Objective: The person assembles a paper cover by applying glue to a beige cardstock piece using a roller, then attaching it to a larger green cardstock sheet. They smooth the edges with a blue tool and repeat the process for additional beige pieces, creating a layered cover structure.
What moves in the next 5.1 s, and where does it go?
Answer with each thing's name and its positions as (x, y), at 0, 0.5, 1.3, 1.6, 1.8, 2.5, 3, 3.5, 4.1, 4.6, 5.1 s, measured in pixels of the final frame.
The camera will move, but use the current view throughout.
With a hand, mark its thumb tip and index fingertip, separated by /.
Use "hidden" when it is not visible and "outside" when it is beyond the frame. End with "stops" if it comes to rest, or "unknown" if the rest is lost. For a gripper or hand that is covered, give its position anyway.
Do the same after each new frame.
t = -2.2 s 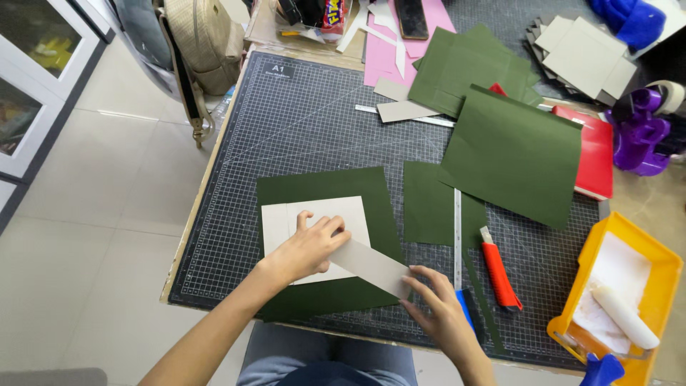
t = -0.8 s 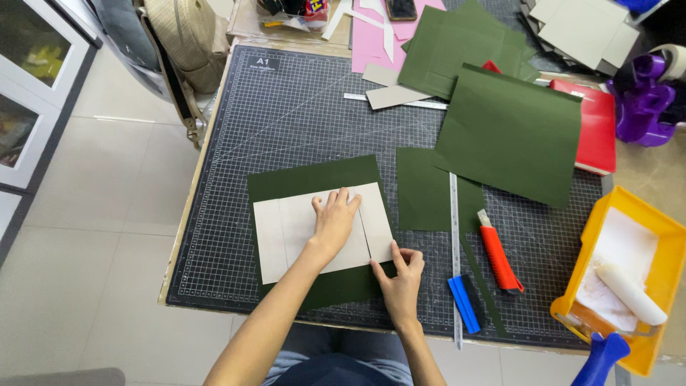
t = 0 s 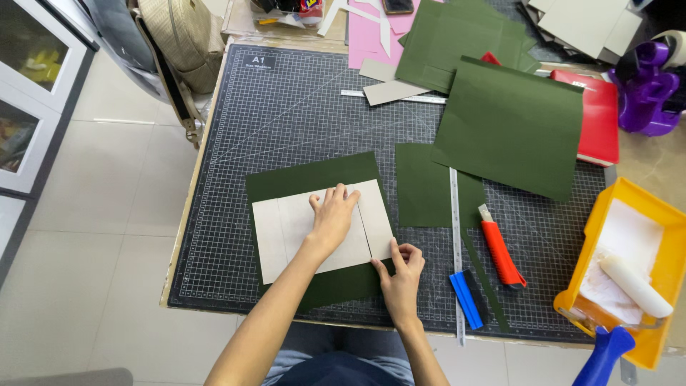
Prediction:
beige cardboard strip: (372, 219) (372, 218) (373, 219) (315, 183) stops
square beige cardboard panel: (322, 229) (322, 229) (322, 229) (322, 229) (322, 229) (322, 229) (325, 235) (311, 246) (319, 245) (323, 283) (324, 272)
left hand: (341, 210)/(357, 196) (340, 209)/(357, 195) (328, 206)/(349, 191) (289, 171)/(286, 158) (286, 180)/(279, 172) (269, 266)/(236, 222) (285, 271)/(282, 247) (271, 252)/(269, 244) (261, 246)/(282, 251) (262, 249)/(273, 243) (274, 273)/(275, 267)
right hand: (373, 261)/(391, 239) (374, 261)/(392, 239) (378, 269)/(393, 246) (363, 314)/(371, 287) (363, 311)/(374, 283) (388, 215)/(416, 182) (380, 251)/(374, 235) (381, 260)/(368, 236) (381, 258)/(369, 232) (382, 269)/(372, 247) (384, 269)/(374, 256)

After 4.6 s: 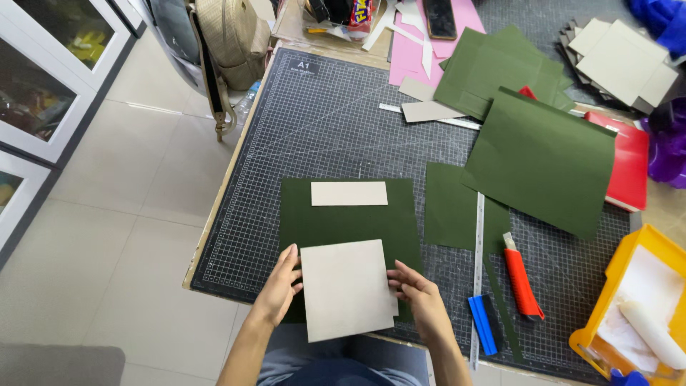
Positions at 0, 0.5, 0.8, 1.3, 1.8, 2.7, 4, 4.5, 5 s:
square beige cardboard panel: (346, 289) (347, 279) (348, 277) (354, 276) (357, 240) stops
left hand: (292, 248)/(300, 244) (298, 274)/(297, 269) (298, 270)/(306, 270) (293, 259)/(317, 267) (301, 251)/(312, 243) (310, 254)/(314, 247) (309, 249)/(316, 243) (311, 250)/(317, 243) (310, 306)/(303, 288)
right hand: (403, 284)/(394, 262) (404, 285)/(395, 270) (401, 288)/(393, 271) (403, 283)/(404, 261) (402, 247)/(402, 251) (391, 244)/(391, 256) (393, 241)/(394, 254) (393, 239)/(393, 254) (410, 279)/(408, 272)

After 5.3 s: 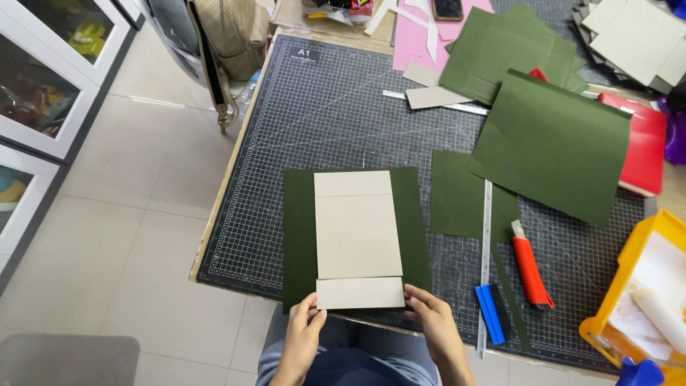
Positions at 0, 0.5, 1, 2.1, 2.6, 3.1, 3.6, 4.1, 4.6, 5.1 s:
beige cardboard strip: (360, 293) (374, 300) (367, 303) (362, 295) stops
left hand: (322, 312)/(316, 297) (313, 307)/(326, 301) (327, 306)/(312, 286) (320, 298)/(322, 277) (326, 316)/(323, 280) (325, 311)/(324, 278) (326, 311)/(324, 279) (326, 309)/(324, 279) (328, 310)/(320, 273) (328, 310)/(319, 271)
right hand: (413, 300)/(405, 288) (420, 301)/(419, 292) (411, 297)/(415, 300) (403, 292)/(409, 298) (403, 292)/(409, 298) (402, 291)/(411, 288) (395, 309)/(389, 272) (400, 305)/(396, 269) (401, 308)/(401, 261) (401, 309)/(396, 260)

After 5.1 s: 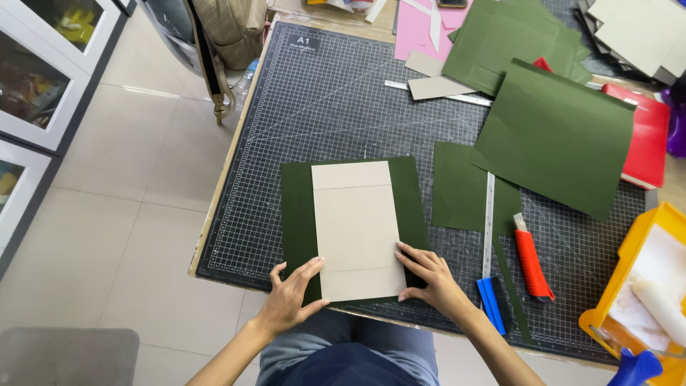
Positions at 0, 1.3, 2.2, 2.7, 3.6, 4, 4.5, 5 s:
large dark green cover sheet: (355, 227) (360, 261) (355, 216) (357, 218) (357, 218) (357, 218) (357, 218) (380, 231)
beige cardboard strip: (350, 175) (342, 199) hidden hidden hidden hidden hidden hidden
square beige cardboard panel: (356, 227) (358, 253) hidden hidden hidden hidden hidden hidden
beige cardboard strip: (362, 284) (377, 312) hidden hidden hidden hidden hidden hidden
blue plastic squeegee: (494, 307) (494, 307) (494, 307) (410, 239) (260, 207) (291, 229) (461, 238) (534, 254)
long steel ruler: (487, 261) (487, 261) (487, 261) (487, 261) (487, 261) (487, 261) (487, 261) (564, 284)
red utility knife: (531, 261) (531, 261) (531, 261) (531, 261) (531, 261) (531, 261) (531, 261) (584, 281)
small dark green paper offcut: (471, 189) (471, 189) (471, 189) (471, 189) (471, 189) (471, 189) (471, 189) (583, 232)
thin dark green paper strip: (513, 294) (513, 294) (513, 294) (513, 294) (513, 294) (513, 294) (513, 294) (522, 258)
shiny metal ruler: (437, 93) (437, 93) (437, 93) (437, 93) (437, 93) (437, 93) (437, 93) (439, 123)
left hand: (327, 303)/(319, 264) (256, 261)/(260, 243) (321, 258)/(307, 222) (305, 307)/(352, 290) (296, 299)/(332, 288) (297, 306)/(329, 299) (312, 278)/(317, 246) (328, 239)/(319, 220)
right hand: (401, 301)/(396, 252) (377, 323)/(359, 300) (468, 267)/(498, 253) (426, 235)/(443, 216) (294, 210)/(299, 195) (328, 230)/(338, 222) (446, 227)/(469, 214) (526, 232)/(538, 220)

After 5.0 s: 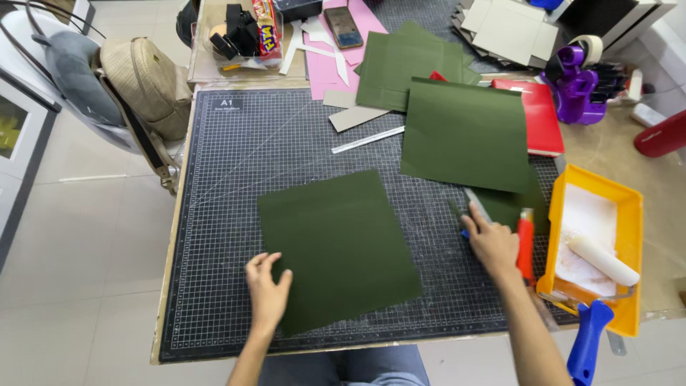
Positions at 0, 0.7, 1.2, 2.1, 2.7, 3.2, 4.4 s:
blue plastic squeegee: (467, 233) (402, 180) (432, 261) (307, 186) (314, 233) (368, 285) (349, 236)
thin dark green paper strip: (472, 241) (491, 254) stops
left hand: (289, 271)/(276, 254) (407, 281)/(410, 252) (409, 278)/(402, 242) (368, 336)/(378, 286) (342, 345)/(368, 299) (340, 337)/(372, 306) (306, 334)/(313, 312)
right hand: (467, 217)/(475, 204) (400, 189)/(404, 167) (428, 276)/(430, 251) (333, 197)/(323, 180) (361, 239)/(343, 227) (406, 289)/(377, 270) (362, 240)/(361, 230)

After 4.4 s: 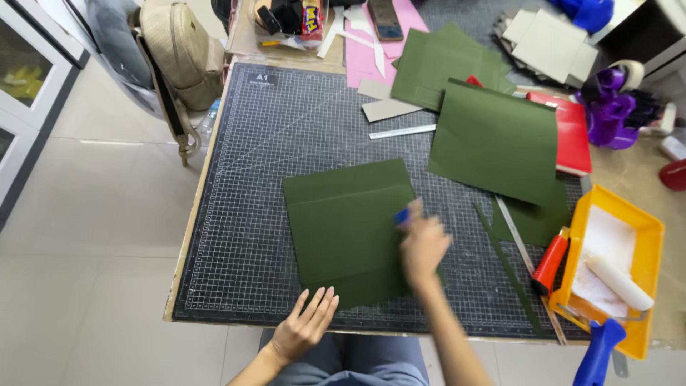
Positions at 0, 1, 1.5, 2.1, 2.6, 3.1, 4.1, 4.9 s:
blue plastic squeegee: (403, 218) (298, 240) (313, 265) (346, 247) (388, 212) (416, 193) (415, 178) (385, 227)
left hand: (322, 317)/(331, 296) (332, 308)/(338, 289) (334, 309)/(340, 291) (337, 309)/(343, 290) (330, 307)/(337, 291) (331, 305)/(339, 290) (328, 310)/(339, 291) (331, 311)/(340, 290)
right hand: (387, 231)/(388, 222) (316, 227)/(289, 215) (321, 246)/(306, 230) (349, 243)/(341, 223) (390, 218)/(388, 202) (416, 208)/(418, 193) (416, 197)/(418, 180) (384, 226)/(380, 208)

